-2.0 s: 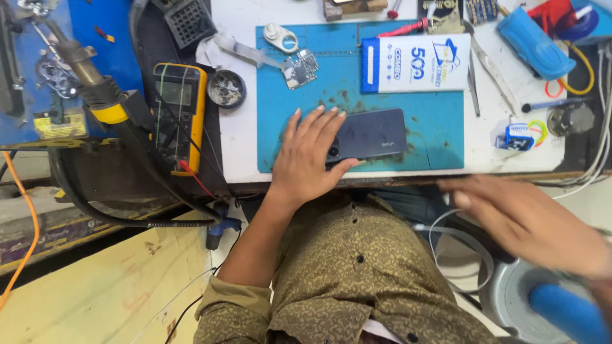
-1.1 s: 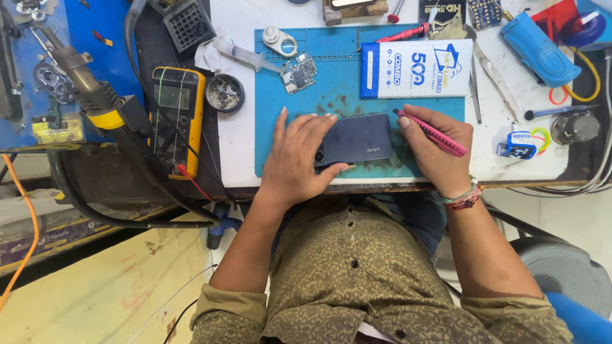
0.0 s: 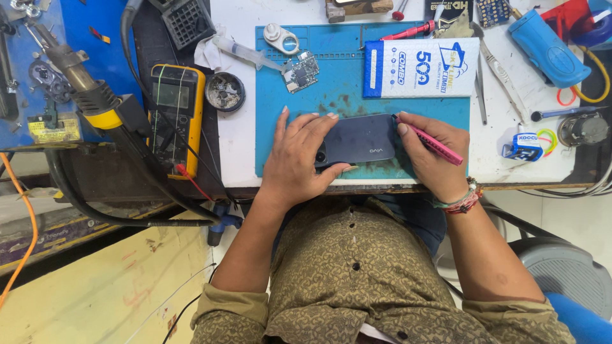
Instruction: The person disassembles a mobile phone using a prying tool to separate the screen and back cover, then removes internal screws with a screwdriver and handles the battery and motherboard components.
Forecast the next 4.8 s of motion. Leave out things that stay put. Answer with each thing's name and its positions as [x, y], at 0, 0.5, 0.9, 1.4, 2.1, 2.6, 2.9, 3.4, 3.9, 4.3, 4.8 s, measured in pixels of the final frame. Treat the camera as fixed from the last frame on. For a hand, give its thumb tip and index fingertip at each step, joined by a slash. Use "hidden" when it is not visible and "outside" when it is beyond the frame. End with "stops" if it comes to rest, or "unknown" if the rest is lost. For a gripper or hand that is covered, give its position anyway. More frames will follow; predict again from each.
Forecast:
smartphone body: [348, 140] [348, 140] [348, 140] [351, 142] [348, 146] [348, 150] [348, 150] [349, 153] [341, 153] stops
dark blue phone back cover: [352, 140] [352, 140] [352, 140] [357, 142] [352, 146] [350, 150] [350, 150] [350, 153] [342, 153] [339, 152] [339, 149]
pink utility knife: [430, 141] [431, 142] [439, 129] [454, 117] [460, 127] [462, 149] [458, 127] [461, 152] [453, 146] [452, 134] [450, 139]
left hand: [349, 169]/[333, 118] [348, 169]/[334, 118] [349, 166]/[333, 116] [368, 168]/[355, 109] [374, 171]/[387, 119] [378, 175]/[391, 123] [377, 172]/[390, 122] [378, 175]/[392, 126] [387, 166]/[381, 122] [390, 162]/[376, 120] [390, 161]/[377, 117]
right hand: [402, 127]/[402, 115] [403, 127]/[403, 115] [406, 119]/[402, 112] [424, 115]/[413, 110] [424, 129]/[415, 120] [420, 148]/[414, 134] [427, 123]/[415, 120] [415, 151]/[413, 134] [412, 143]/[408, 129] [417, 130]/[407, 122] [410, 135]/[405, 123]

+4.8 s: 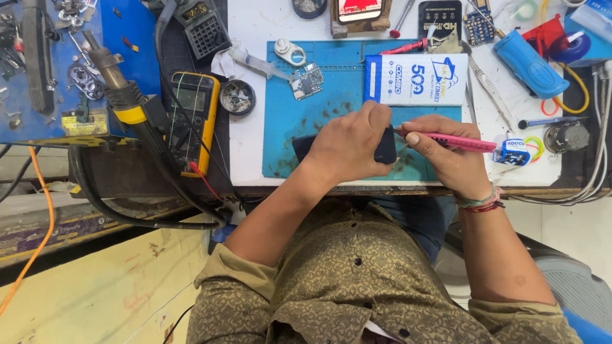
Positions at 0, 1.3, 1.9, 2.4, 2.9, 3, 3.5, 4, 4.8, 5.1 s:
smartphone body: [344, 149] [345, 147] [334, 148] [335, 150] [336, 149] [336, 149] [342, 152] [366, 198] stops
dark blue phone back cover: [344, 149] [345, 149] [334, 151] [335, 154] [333, 154] [333, 154] [342, 154] [366, 204] [356, 221] [355, 222]
pink utility knife: [447, 140] [435, 90] stops
left hand: [392, 163]/[380, 120] [384, 145]/[377, 126] [370, 159]/[356, 127] [371, 161]/[357, 132] [358, 157]/[355, 131] [359, 157]/[354, 132] [381, 174]/[367, 128] [367, 153]/[407, 177] [368, 163]/[395, 178] [365, 162]/[392, 174]
right hand: [411, 137]/[406, 127] [386, 147]/[394, 141] [371, 153]/[387, 149] [367, 161]/[386, 164] [367, 166]/[381, 169] [368, 167]/[381, 171] [369, 160]/[383, 157] [382, 197]/[397, 175] [382, 209]/[385, 204] [383, 215]/[385, 210]

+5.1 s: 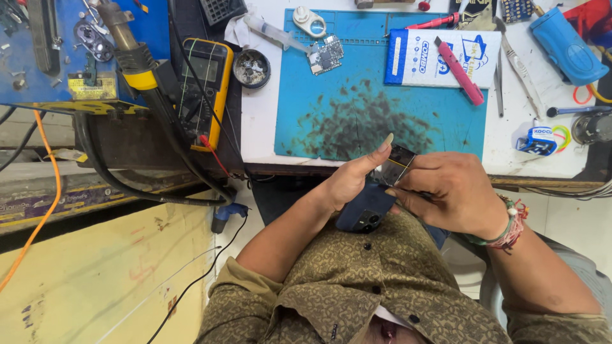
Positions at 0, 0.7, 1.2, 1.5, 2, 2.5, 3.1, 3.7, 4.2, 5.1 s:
smartphone body: [380, 183] [381, 180] [378, 183] [381, 182] [390, 174] [389, 160] [353, 111] [353, 117] [356, 118] [358, 124]
dark blue phone back cover: [368, 205] [367, 205] [372, 209] [381, 196] [419, 181] [419, 153] [377, 93] [381, 96] [375, 103] [396, 90]
left hand: [382, 144]/[408, 158] [378, 141]/[406, 156] [373, 137]/[408, 161] [390, 162]/[411, 175] [387, 193]/[411, 164] [399, 197]/[402, 139] [385, 133]/[372, 91] [383, 136]/[370, 98] [383, 134]/[370, 89] [373, 141]/[368, 100]
right hand: [399, 198]/[403, 193] [397, 196]/[407, 192] [410, 216]/[409, 208] [415, 190]/[415, 176] [447, 189]/[436, 172] [435, 170]/[469, 123] [387, 140]/[387, 132] [396, 130]/[401, 130] [393, 152]/[396, 131] [431, 124]/[423, 135]

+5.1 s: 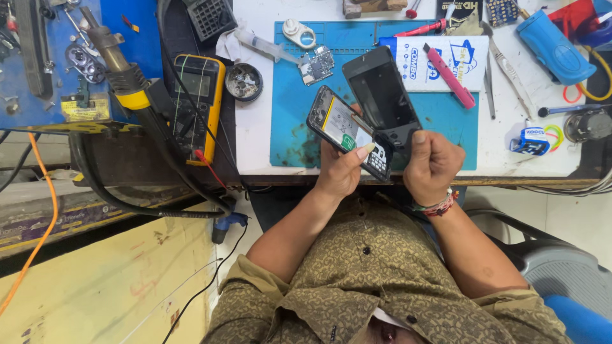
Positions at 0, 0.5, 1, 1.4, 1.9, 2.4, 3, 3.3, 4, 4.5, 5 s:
smartphone body: [349, 133] [357, 132] [347, 134] [344, 137] [334, 134] [371, 122] [377, 136] stops
dark blue phone back cover: [383, 99] [381, 120] [385, 115] [422, 91] [526, 62] [483, 33] stops
blue electric screwdriver tool: [554, 48] [554, 48] [554, 48] [554, 48] [554, 48] [554, 48] [555, 45] outside [449, 168] stops
left hand: [364, 149]/[358, 109] [379, 150]/[372, 112] [363, 152]/[364, 149] [351, 150]/[357, 111] [338, 140]/[345, 106] [384, 125]/[385, 103] [379, 168]/[366, 107] [374, 165]/[359, 113] stops
right hand: [420, 130]/[413, 141] [384, 141]/[383, 133] [389, 130]/[393, 136] [409, 120]/[404, 118] [512, 83]/[514, 69] [482, 86]/[504, 68] [530, 59]/[552, 36] [604, 67]/outside [428, 174]/[455, 150] [430, 178]/[456, 160] [435, 175]/[460, 156]

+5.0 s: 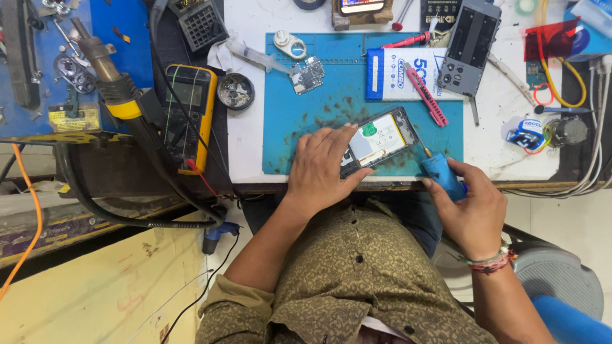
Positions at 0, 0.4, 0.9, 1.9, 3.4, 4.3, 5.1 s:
blue electric screwdriver tool: [445, 179] [444, 178] [443, 175] [445, 171] [446, 190] [409, 199] [383, 200]
left hand: [368, 172]/[352, 126] [365, 173]/[347, 148] [361, 173]/[344, 152] [361, 174]/[347, 153] [358, 178]/[336, 131] [347, 182]/[320, 130] [358, 180]/[309, 110]
right hand: [427, 181]/[450, 163] [429, 178]/[450, 158] [430, 174]/[451, 156] [436, 170]/[454, 154] [433, 190]/[456, 171] [399, 199]/[414, 178] [377, 199]/[391, 175]

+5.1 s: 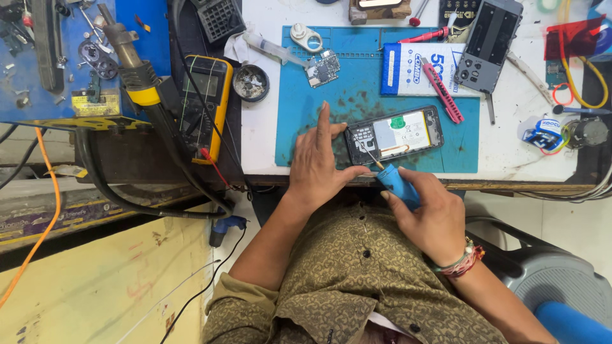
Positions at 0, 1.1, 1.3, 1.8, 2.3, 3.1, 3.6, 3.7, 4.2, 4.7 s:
blue electric screwdriver tool: [400, 188] [412, 180] [415, 182] [408, 185] [405, 186] [402, 186] [404, 191] stops
left hand: [368, 177]/[322, 104] [364, 176]/[339, 88] [361, 177]/[336, 99] [362, 176]/[336, 100] [362, 177]/[331, 96] [364, 180]/[334, 91] stops
right hand: [386, 195]/[401, 172] [398, 186]/[415, 163] [401, 190]/[417, 166] [397, 195]/[408, 168] [392, 195]/[405, 171] [387, 194]/[402, 170] [392, 200]/[404, 175] stops

